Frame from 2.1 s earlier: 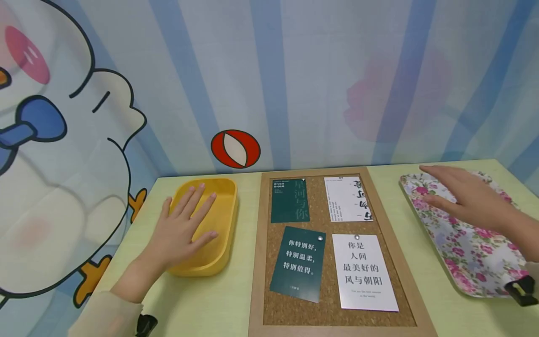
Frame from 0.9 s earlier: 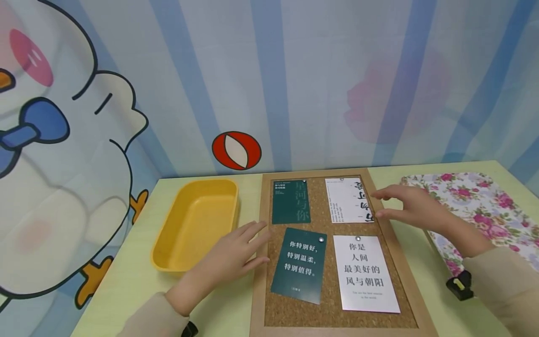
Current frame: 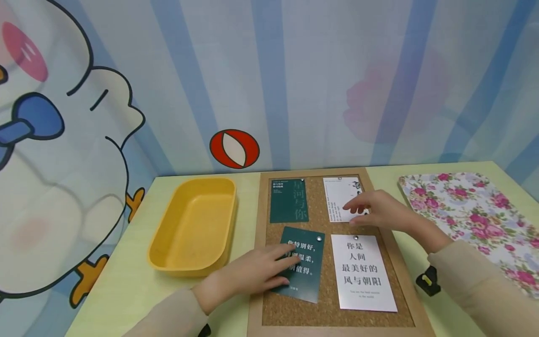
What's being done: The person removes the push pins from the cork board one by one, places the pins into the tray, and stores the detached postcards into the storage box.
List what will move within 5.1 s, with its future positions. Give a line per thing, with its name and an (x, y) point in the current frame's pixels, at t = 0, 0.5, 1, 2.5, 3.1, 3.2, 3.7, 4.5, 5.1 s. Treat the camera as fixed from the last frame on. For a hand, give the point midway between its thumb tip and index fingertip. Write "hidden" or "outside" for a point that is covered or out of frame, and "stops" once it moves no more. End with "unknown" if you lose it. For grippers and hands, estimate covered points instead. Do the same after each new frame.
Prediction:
right hand: (340, 212) (329, 214) (322, 221) (315, 235) stops

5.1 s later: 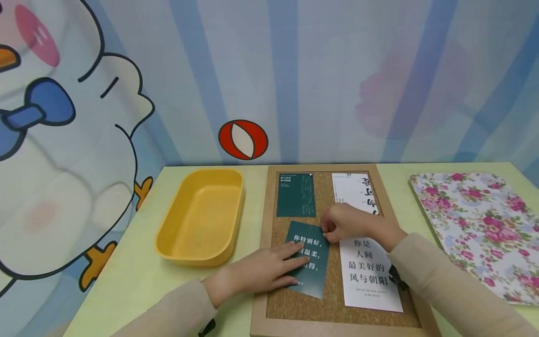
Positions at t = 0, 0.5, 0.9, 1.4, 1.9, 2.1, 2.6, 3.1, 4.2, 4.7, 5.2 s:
silver push pin: (325, 232) (326, 234) (324, 232) (324, 233) (324, 234) (324, 232) (324, 233) (328, 229) (339, 222) (348, 219) (361, 216)
right hand: (320, 231) (321, 231) (319, 231) (319, 231) (319, 232) (318, 231) (319, 230) (322, 227) (331, 220) (339, 218) (351, 216)

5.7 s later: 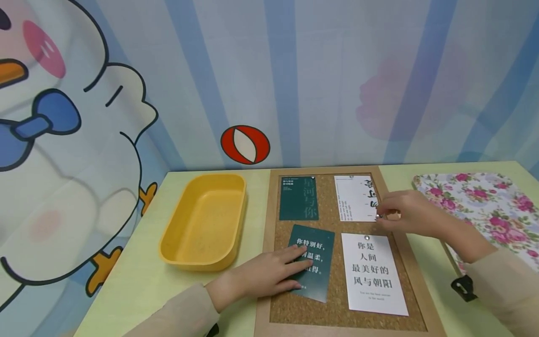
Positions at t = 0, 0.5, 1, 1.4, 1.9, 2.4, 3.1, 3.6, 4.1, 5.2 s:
silver push pin: (377, 216) (393, 214) (410, 214) (422, 213) (433, 211) (438, 210) (440, 213) (438, 212) (438, 212) hidden
right hand: (367, 218) (382, 216) (398, 214) (409, 214) (420, 211) (423, 209) (424, 212) (423, 211) (422, 212) (419, 203)

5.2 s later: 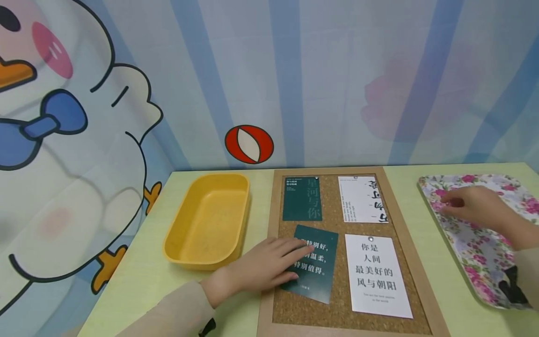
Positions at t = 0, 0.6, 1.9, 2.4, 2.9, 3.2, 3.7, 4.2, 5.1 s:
left hand: (303, 255) (283, 239) (231, 220) (208, 218) (192, 212) (187, 212) (186, 213) stops
right hand: (424, 205) (410, 204) (360, 209) (345, 211) (335, 218) (329, 221) (320, 226) (318, 231) (316, 236)

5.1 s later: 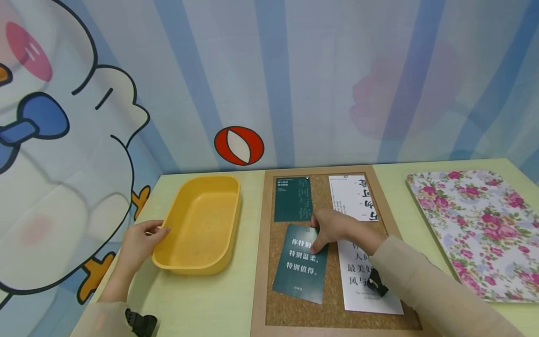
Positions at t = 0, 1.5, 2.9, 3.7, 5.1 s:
dark green postcard with three lines of white text: (302, 263) (299, 259) (294, 257) (293, 251) (282, 236)
right hand: (308, 236) (303, 227) (302, 228) (303, 219) (295, 207)

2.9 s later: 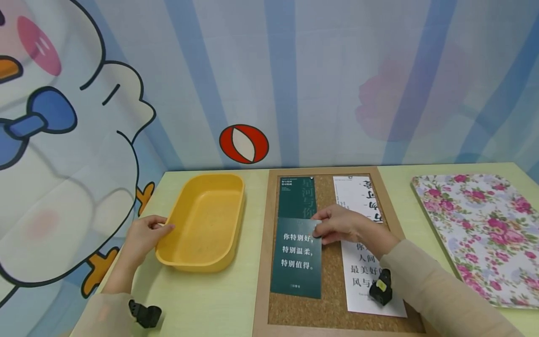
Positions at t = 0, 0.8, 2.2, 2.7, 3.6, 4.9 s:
dark green postcard with three lines of white text: (297, 256) (296, 251) (286, 235) (277, 228) (263, 222) (234, 219)
right hand: (306, 227) (307, 219) (299, 206) (293, 201) (283, 191) (256, 191)

